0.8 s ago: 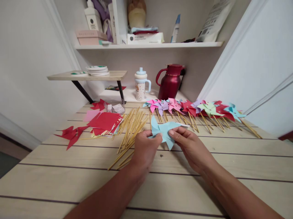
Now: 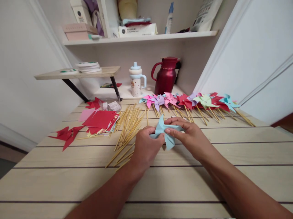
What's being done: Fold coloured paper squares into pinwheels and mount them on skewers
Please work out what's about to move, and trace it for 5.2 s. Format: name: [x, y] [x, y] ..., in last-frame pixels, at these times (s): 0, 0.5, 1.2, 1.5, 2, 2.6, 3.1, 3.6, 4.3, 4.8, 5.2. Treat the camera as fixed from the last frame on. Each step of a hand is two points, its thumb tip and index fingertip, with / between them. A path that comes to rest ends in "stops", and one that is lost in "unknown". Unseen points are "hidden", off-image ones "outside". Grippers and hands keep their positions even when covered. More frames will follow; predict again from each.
light blue paper pinwheel: [165, 132] [165, 129] [164, 129] [162, 128] [144, 117] [140, 117] [142, 117] [143, 118] [158, 124] [158, 124] [160, 126]
small metal thumbtack: [163, 149] [163, 149] [163, 149] [163, 149] [163, 149] [163, 149] [158, 152] [161, 139] [164, 130] stops
left hand: [164, 134]/[165, 136] [167, 133]/[165, 133] [166, 132]/[164, 133] [163, 130]/[161, 131] [146, 121]/[143, 121] [142, 119]/[141, 119] [143, 119]/[142, 119] [144, 119]/[142, 120] [157, 126]/[156, 128] [158, 127]/[156, 132] [160, 128]/[160, 132]
right hand: [165, 129]/[165, 130] [167, 127]/[167, 127] [165, 128]/[166, 129] [168, 124]/[167, 128] [165, 133]/[166, 135] [160, 153]/[160, 150] [159, 152]/[161, 152] [162, 139]/[164, 141] [164, 131]/[166, 134] stops

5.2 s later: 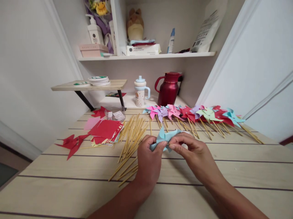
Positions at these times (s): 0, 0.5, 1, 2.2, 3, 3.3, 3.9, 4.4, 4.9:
light blue paper pinwheel: [165, 139] [164, 139] [166, 138] [168, 140] [173, 147] [174, 148] [170, 143] [167, 140] [172, 139]
right hand: [170, 143]/[171, 147] [169, 143]/[171, 146] [172, 143]/[174, 146] [174, 142]/[187, 120] [176, 144]/[176, 141] [177, 144]/[177, 142] [171, 140]/[174, 139] [170, 140]/[172, 137] [171, 142]/[174, 140]

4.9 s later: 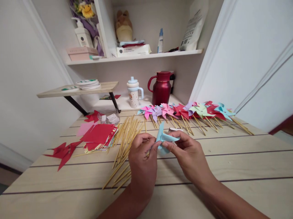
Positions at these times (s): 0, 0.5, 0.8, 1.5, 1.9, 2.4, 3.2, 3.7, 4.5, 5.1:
light blue paper pinwheel: [164, 139] [165, 138] [173, 147] [181, 155] [181, 159] [183, 157] [167, 142] [163, 138] [163, 140] [159, 138]
left hand: [158, 141]/[160, 144] [158, 141]/[159, 143] [159, 146]/[165, 144] [160, 155]/[170, 151] [160, 151]/[170, 148] [165, 155]/[174, 155] [163, 143]/[165, 145] [160, 140]/[162, 141] [161, 142]/[161, 147] [158, 137]/[157, 140]
right hand: [163, 143]/[166, 140] [164, 141]/[168, 140] [170, 145]/[173, 147] [177, 154]/[185, 153] [182, 159]/[180, 156] [180, 151]/[184, 153] [169, 141]/[171, 135] [171, 135]/[169, 129] [165, 143]/[164, 142] [174, 130]/[168, 128]

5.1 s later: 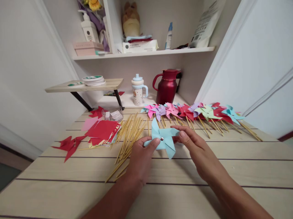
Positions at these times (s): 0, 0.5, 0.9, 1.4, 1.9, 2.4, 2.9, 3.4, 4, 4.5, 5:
light blue paper pinwheel: [163, 138] [164, 140] [177, 149] [181, 154] [168, 142] [167, 143] [166, 144] [169, 143] [172, 141] [170, 144] [169, 145]
small metal thumbtack: [162, 139] [163, 142] hidden hidden hidden [168, 143] [166, 143] hidden hidden hidden hidden
left hand: [161, 138]/[160, 140] [161, 142]/[162, 146] [162, 147]/[171, 146] [163, 149]/[172, 149] [163, 142]/[156, 130] [161, 138]/[160, 141] [159, 138]/[159, 142] [155, 134]/[160, 142] [163, 146]/[163, 139] [165, 148]/[164, 145] [164, 147]/[164, 150]
right hand: [178, 132]/[172, 129] [169, 142]/[170, 129] [177, 144]/[178, 142] [178, 147]/[174, 149] [170, 140]/[175, 143] [170, 139]/[171, 144] [170, 137]/[172, 146] [170, 141]/[169, 141] [173, 140]/[176, 142] [171, 143]/[172, 146] [170, 144]/[172, 147]

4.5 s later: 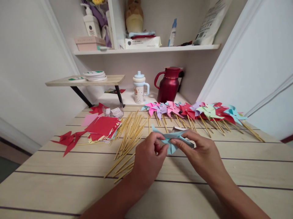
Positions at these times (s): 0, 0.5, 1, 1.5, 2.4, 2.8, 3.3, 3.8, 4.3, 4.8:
light blue paper pinwheel: [171, 141] [170, 142] [173, 137] [182, 131] [183, 129] [184, 128] [185, 128] [183, 129] [184, 128] [192, 124]
pile of wooden skewers: [130, 133] [130, 133] [130, 133] [130, 133] [130, 133] [130, 133] [130, 133] [129, 135] [132, 134] [133, 139]
left hand: [165, 145]/[164, 141] [165, 144]/[165, 147] [148, 130]/[152, 129] [122, 118]/[126, 118] [136, 127]/[139, 128] [115, 125]/[120, 124] [121, 133]/[119, 134] [119, 136]/[118, 136] [118, 132]/[118, 134] [138, 176]/[140, 181]
right hand: [172, 140]/[173, 142] [170, 140]/[172, 143] [176, 136]/[178, 140] [181, 131]/[184, 130] [183, 129]/[185, 127] [184, 128]/[183, 124] [184, 129]/[183, 124] [183, 130]/[183, 128] [184, 128]/[185, 127] [192, 126]/[192, 124]

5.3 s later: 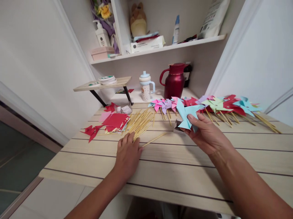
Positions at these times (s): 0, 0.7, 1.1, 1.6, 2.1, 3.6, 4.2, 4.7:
light blue paper pinwheel: [187, 114] [192, 112] [190, 112] [186, 113] [189, 113] [175, 133] [177, 137] [179, 139]
single wooden skewer: [153, 141] [167, 138] [168, 134] [168, 134] [168, 134] [167, 126] [167, 127] [171, 130]
left hand: [141, 148]/[141, 141] [159, 138]/[162, 141] [165, 134]/[167, 135] [169, 135]/[168, 128] [169, 136]/[171, 132] [160, 131]/[168, 129] [160, 134]/[168, 128] [163, 135]/[171, 130]
right hand: [187, 115]/[188, 114] [193, 112]/[193, 112] [189, 113]/[191, 112] [185, 114]/[187, 116] [188, 114]/[188, 115] [180, 136]/[173, 128] [183, 135]/[173, 130] [185, 135]/[175, 130]

